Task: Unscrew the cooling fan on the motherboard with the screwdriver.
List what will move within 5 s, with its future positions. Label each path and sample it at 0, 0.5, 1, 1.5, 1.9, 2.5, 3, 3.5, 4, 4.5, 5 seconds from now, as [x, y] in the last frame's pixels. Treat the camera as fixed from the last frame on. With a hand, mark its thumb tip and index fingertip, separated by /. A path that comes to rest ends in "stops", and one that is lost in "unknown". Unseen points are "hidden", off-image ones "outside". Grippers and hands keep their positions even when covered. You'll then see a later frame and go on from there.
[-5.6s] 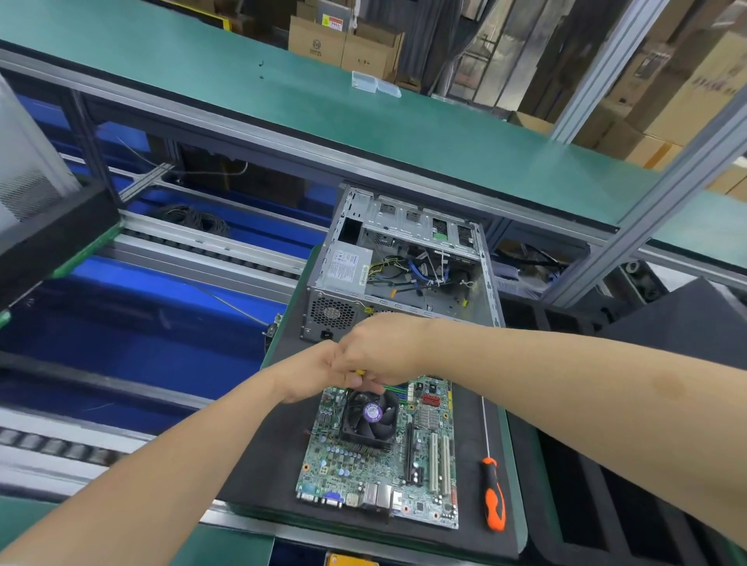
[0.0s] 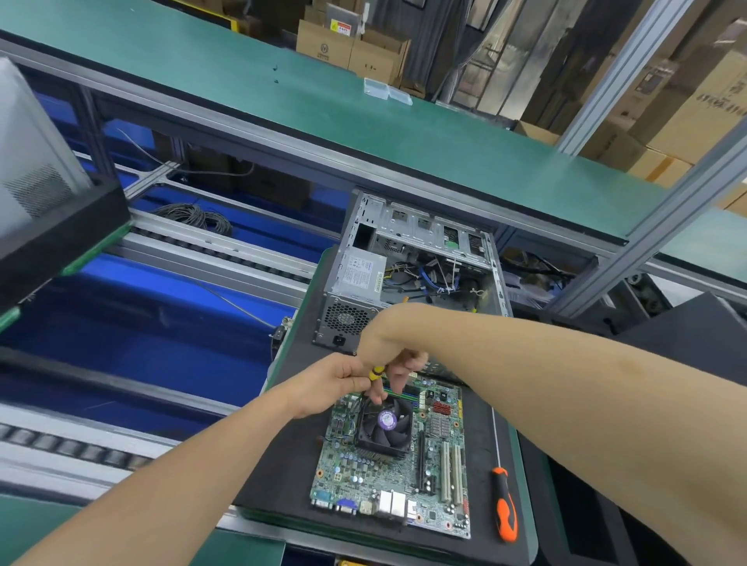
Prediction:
small yellow-handled screwdriver: [377, 372] [377, 373] [378, 374] [392, 380] [449, 400] [441, 407] [441, 407] [438, 406] [438, 407] [447, 398] [446, 401]
left hand: [368, 381]/[382, 393] [367, 374]/[378, 387] [371, 381]/[385, 390] [388, 393]/[403, 382] [396, 467]/[401, 402] [425, 443]/[419, 420] [423, 442]/[415, 419] [423, 443]/[414, 423] [425, 439]/[419, 419] [422, 405]/[425, 410] [426, 404]/[433, 419]
right hand: [376, 369]/[392, 389] [369, 369]/[369, 362] [361, 362]/[390, 369] [391, 369]/[408, 376] [452, 392]/[477, 399] [447, 395]/[462, 393] [446, 394]/[464, 390] [444, 390]/[462, 392] [443, 391]/[460, 389] [428, 379]/[457, 387] [436, 380]/[461, 391]

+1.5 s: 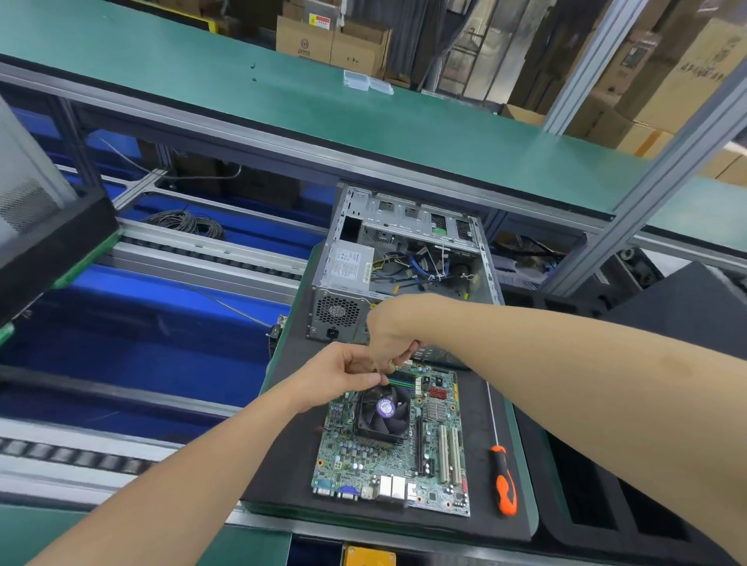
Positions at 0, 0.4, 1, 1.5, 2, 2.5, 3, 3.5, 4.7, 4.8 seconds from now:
small yellow-handled screwdriver: [383, 366] [441, 382] [434, 390] [433, 390] [430, 389] [430, 390] [439, 381] [438, 383] stops
left hand: [381, 380]/[395, 368] [394, 451]/[396, 389] [421, 426]/[414, 405] [419, 426]/[410, 404] [419, 426]/[409, 408] [421, 422]/[414, 404] [416, 390]/[420, 394] [420, 388]/[428, 402] [418, 387]/[420, 396] [419, 386]/[419, 395]
right hand: [382, 356]/[398, 361] [444, 374]/[468, 379] [439, 378]/[454, 375] [438, 377]/[455, 371] [435, 373]/[454, 374] [435, 374]/[451, 371] [419, 364]/[448, 369] [427, 364]/[451, 372] [434, 360]/[448, 363] [434, 363]/[432, 357]

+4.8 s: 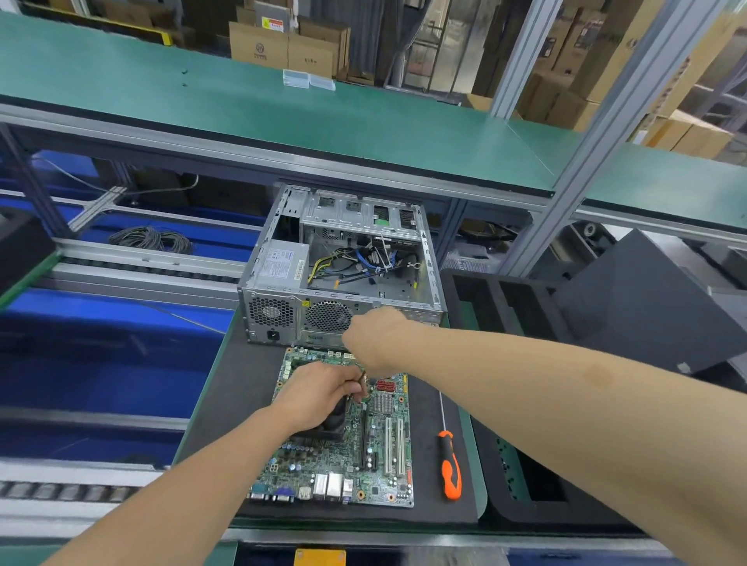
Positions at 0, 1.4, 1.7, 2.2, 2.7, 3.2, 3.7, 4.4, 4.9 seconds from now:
small yellow-handled screwdriver: [364, 373] hidden [372, 370] [371, 371] [370, 372] [373, 381] [376, 392] hidden hidden
left hand: [357, 379]/[359, 388] [358, 383]/[355, 394] [361, 385]/[347, 397] [360, 383]/[353, 392] [363, 388]/[352, 400] [361, 385]/[354, 391] [353, 388]/[362, 394] [331, 400]/[355, 422] [357, 423]/[355, 415]
right hand: [364, 354]/[363, 348] [363, 371]/[365, 365] [368, 365]/[391, 384] [360, 367]/[356, 363] [364, 363]/[385, 371] [357, 365]/[360, 365] [375, 386]/[400, 369] [362, 401]/[383, 393] [353, 404]/[365, 399]

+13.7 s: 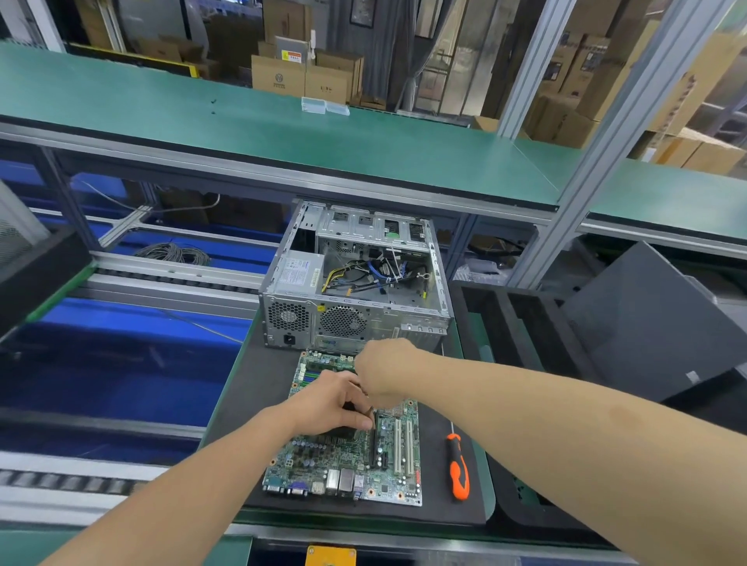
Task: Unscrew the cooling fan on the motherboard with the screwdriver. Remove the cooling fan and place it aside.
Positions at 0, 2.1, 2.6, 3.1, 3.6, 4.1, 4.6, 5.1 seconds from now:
black CPU cooling fan with heatsink: [336, 418] [336, 418] [341, 413] [348, 396] [336, 369] [366, 381] [416, 394] [590, 407]
small yellow-handled screwdriver: hidden hidden [424, 417] [429, 414] [439, 428] [433, 432] [451, 418] [451, 418]
left hand: [370, 425]/[365, 424] [373, 433]/[376, 405] [348, 458]/[359, 388] [366, 431]/[365, 369] [354, 348]/[351, 366] [387, 364]/[382, 383] [435, 361]/[411, 380] [558, 380]/[559, 383]

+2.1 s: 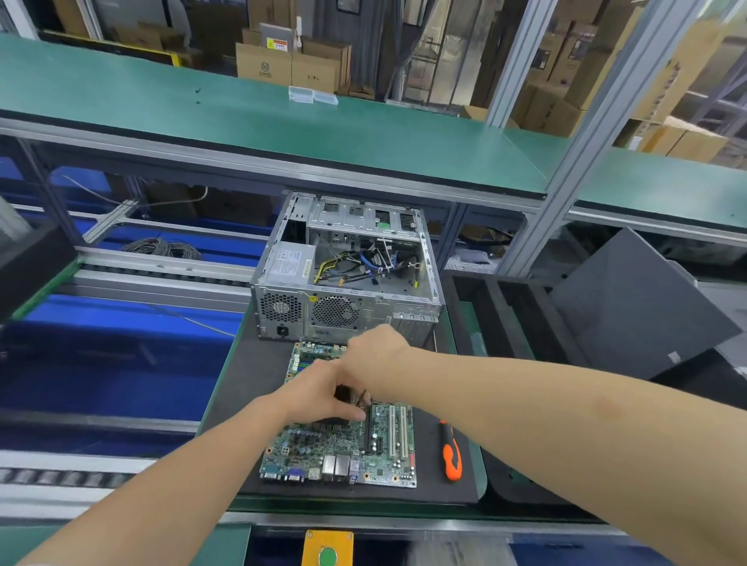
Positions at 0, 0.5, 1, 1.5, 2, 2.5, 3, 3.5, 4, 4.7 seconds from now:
black CPU cooling fan with heatsink: [331, 405] [335, 400] [342, 384] [329, 357] [360, 368] [408, 379] [576, 387] [606, 402] [598, 446] [606, 457]
small yellow-handled screwdriver: hidden [417, 402] [422, 399] [431, 413] [426, 417] [444, 403] [444, 403] [444, 403] [444, 403] hidden
left hand: [367, 419]/[370, 392] [344, 444]/[353, 377] [360, 417]/[358, 357] [347, 337]/[345, 354] [380, 352]/[375, 370] [427, 347]/[404, 367] [546, 363]/[547, 366] [596, 394]/[550, 381] [573, 431]/[524, 378] [463, 372]/[455, 356]

